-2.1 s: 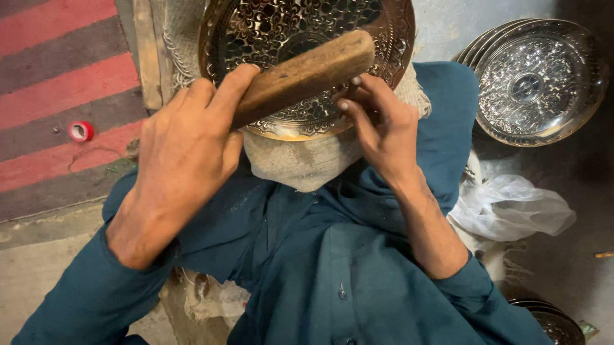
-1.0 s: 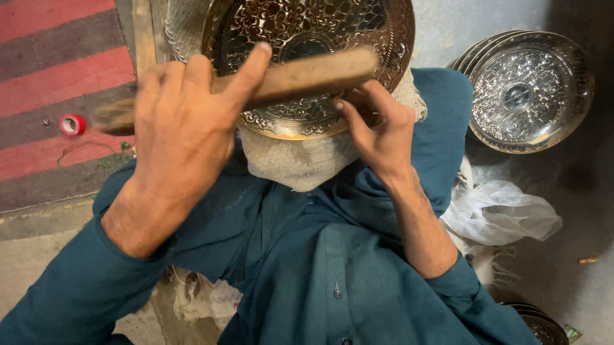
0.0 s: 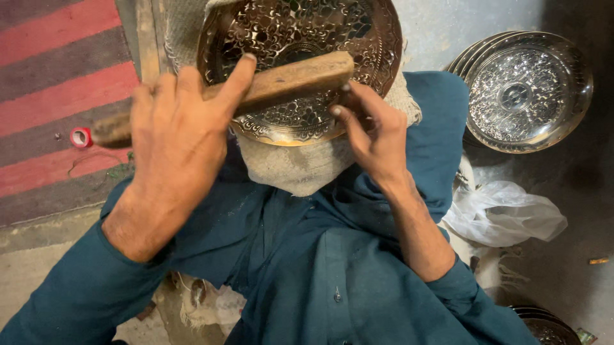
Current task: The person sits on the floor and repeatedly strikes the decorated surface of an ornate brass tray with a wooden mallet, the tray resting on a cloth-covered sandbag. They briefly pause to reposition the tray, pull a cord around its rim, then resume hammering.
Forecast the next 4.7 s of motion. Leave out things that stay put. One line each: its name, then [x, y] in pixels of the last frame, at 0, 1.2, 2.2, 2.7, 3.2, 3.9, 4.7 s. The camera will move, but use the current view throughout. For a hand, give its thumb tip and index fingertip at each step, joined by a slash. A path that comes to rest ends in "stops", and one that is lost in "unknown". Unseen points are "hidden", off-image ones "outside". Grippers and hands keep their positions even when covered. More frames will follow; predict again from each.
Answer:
wooden mallet stick: [226, 99] [254, 89] [236, 100] [252, 83] [228, 100] [240, 91] [257, 97]
small metal chisel: [342, 95] [353, 93] [349, 92] [347, 91] [347, 91] [359, 87] [356, 86]
left hand: [206, 105]/[248, 50] [238, 123]/[243, 45] [221, 101]/[259, 54] [234, 114]/[251, 45] [208, 102]/[249, 53] [215, 118]/[228, 48] [246, 128]/[261, 53]
right hand: [340, 109]/[344, 84] [347, 104]/[356, 81] [343, 105]/[348, 81] [342, 107]/[350, 81] [342, 105]/[350, 79] [351, 99]/[357, 73] [348, 99]/[359, 73]

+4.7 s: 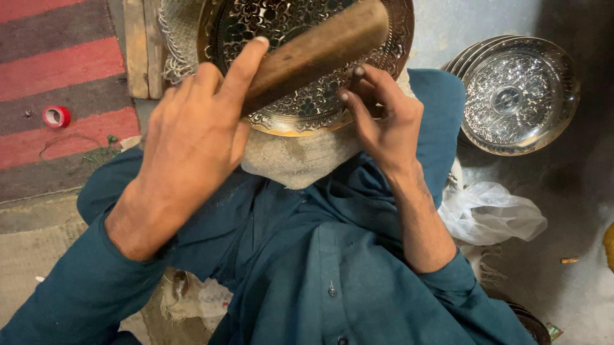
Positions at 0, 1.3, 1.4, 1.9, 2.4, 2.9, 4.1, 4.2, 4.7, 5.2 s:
wooden mallet stick: [254, 84] [232, 85] [249, 70] [248, 66] [229, 92] [252, 250] [276, 229] stops
small metal chisel: [354, 80] [350, 81] [349, 81] [351, 79] [386, 76] [462, 19] [435, 31] [438, 34] [480, 55] [389, 69]
left hand: [240, 116]/[261, 37] [212, 82]/[257, 36] [224, 102]/[249, 30] [233, 106]/[243, 24] [211, 123]/[221, 49] [258, 263]/[259, 224] [185, 88]/[191, 87] [192, 98]/[203, 110] [211, 104]/[210, 101] [221, 102]/[216, 84]
right hand: [345, 92]/[358, 67] [344, 95]/[356, 74] [346, 95]/[353, 66] [345, 89]/[357, 63] [377, 83]/[383, 68] [466, 5]/outside [427, 16]/outside [430, 19]/[443, 1] [471, 50]/[484, 45] [378, 59]/[399, 58]

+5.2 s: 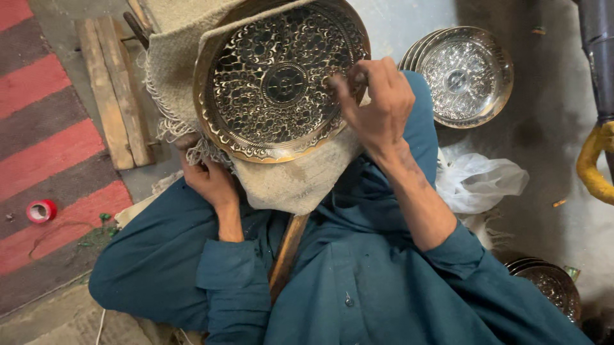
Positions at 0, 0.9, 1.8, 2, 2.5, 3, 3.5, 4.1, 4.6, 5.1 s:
wooden mallet stick: [286, 259] [270, 256] [239, 165] [239, 136] [241, 116] [223, 119] [246, 105] [233, 101] [233, 87] [234, 117]
small metal chisel: [353, 80] [343, 115] [323, 106] [324, 107] [321, 103] [319, 103] [318, 103] [314, 104] [317, 103] [323, 103]
left hand: [204, 152]/[196, 136] [279, 266]/[267, 244] [240, 187]/[233, 130] [227, 170]/[233, 102] [230, 143]/[250, 74] [217, 122]/[253, 65] [215, 118]/[251, 68] [207, 120]/[245, 66] [214, 121]/[242, 52] [223, 147]/[238, 71]
right hand: [340, 76]/[359, 70] [339, 118]/[339, 101] [320, 116]/[324, 94] [320, 118]/[326, 94] [317, 117]/[324, 94] [314, 116]/[319, 95] [314, 118]/[318, 98] [315, 118]/[317, 95] [315, 117]/[316, 95] [321, 116]/[324, 90]

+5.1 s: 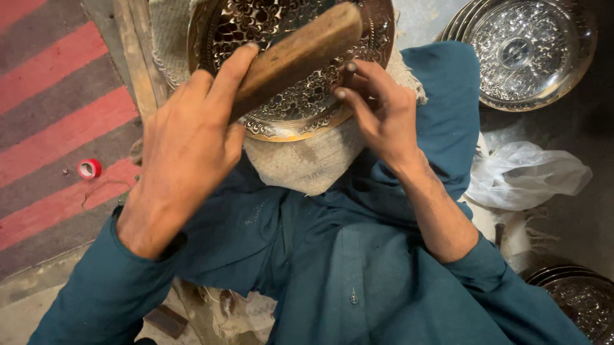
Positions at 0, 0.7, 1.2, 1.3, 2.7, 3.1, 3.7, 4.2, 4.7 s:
wooden mallet stick: [245, 91] [238, 91] [236, 92] [236, 91] [247, 97] [251, 98] [254, 86] [234, 98] [248, 82]
left hand: [235, 122]/[247, 42] [223, 106]/[255, 42] [224, 101]/[252, 40] [226, 105]/[249, 39] [233, 131]/[239, 55] [240, 127]/[250, 51] [231, 114]/[246, 44] [221, 102]/[249, 44] [215, 112]/[242, 51]

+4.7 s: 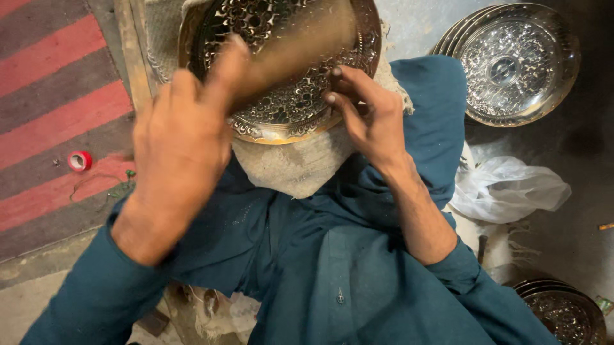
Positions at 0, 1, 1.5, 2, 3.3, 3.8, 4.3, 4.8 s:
wooden mallet stick: [240, 84] [244, 229] [285, 258] stops
small metal chisel: [335, 81] [438, 69] [424, 66] outside hidden hidden hidden hidden
engraved brass tray: [280, 53] [280, 53] [306, 84] [542, 209] [565, 293] outside [553, 331] [553, 331]
left hand: [207, 111]/[236, 53] [246, 251]/[262, 204] [217, 180]/[219, 153] [240, 152]/[238, 142] [231, 148]/[220, 143] [234, 148]/[225, 139] [233, 148]/[224, 139] [196, 131]/[193, 128]
right hand: [334, 96]/[338, 70] [430, 65]/[428, 59] [393, 48]/[413, 88] outside/[610, 265] outside/[590, 340] outside outside [541, 119]/[531, 123]

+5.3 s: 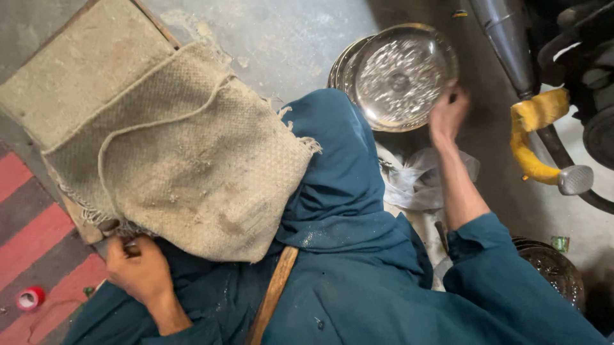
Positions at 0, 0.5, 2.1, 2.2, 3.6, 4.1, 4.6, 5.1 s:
engraved brass tray: [403, 77] [425, 129] [215, 122] [215, 122] [215, 122] [215, 122] [248, 153] [216, 116]
beige cord: [158, 123] [158, 123] hidden hidden [137, 77] [197, 136] [231, 149] [203, 145]
beige burlap cloth: [192, 158] [192, 158] [252, 198] [256, 196] [160, 89] [154, 104] stops
left hand: [136, 239]/[133, 239] [131, 191]/[116, 175] [114, 129]/[65, 114] [112, 125]/[82, 124] [139, 113]/[118, 110] [196, 173]/[181, 158] [173, 186]/[165, 182] [123, 158]/[117, 151]
right hand: [452, 66]/[444, 78] [491, 139]/[482, 151] [214, 48]/[199, 13] [224, 56]/[222, 43] unknown

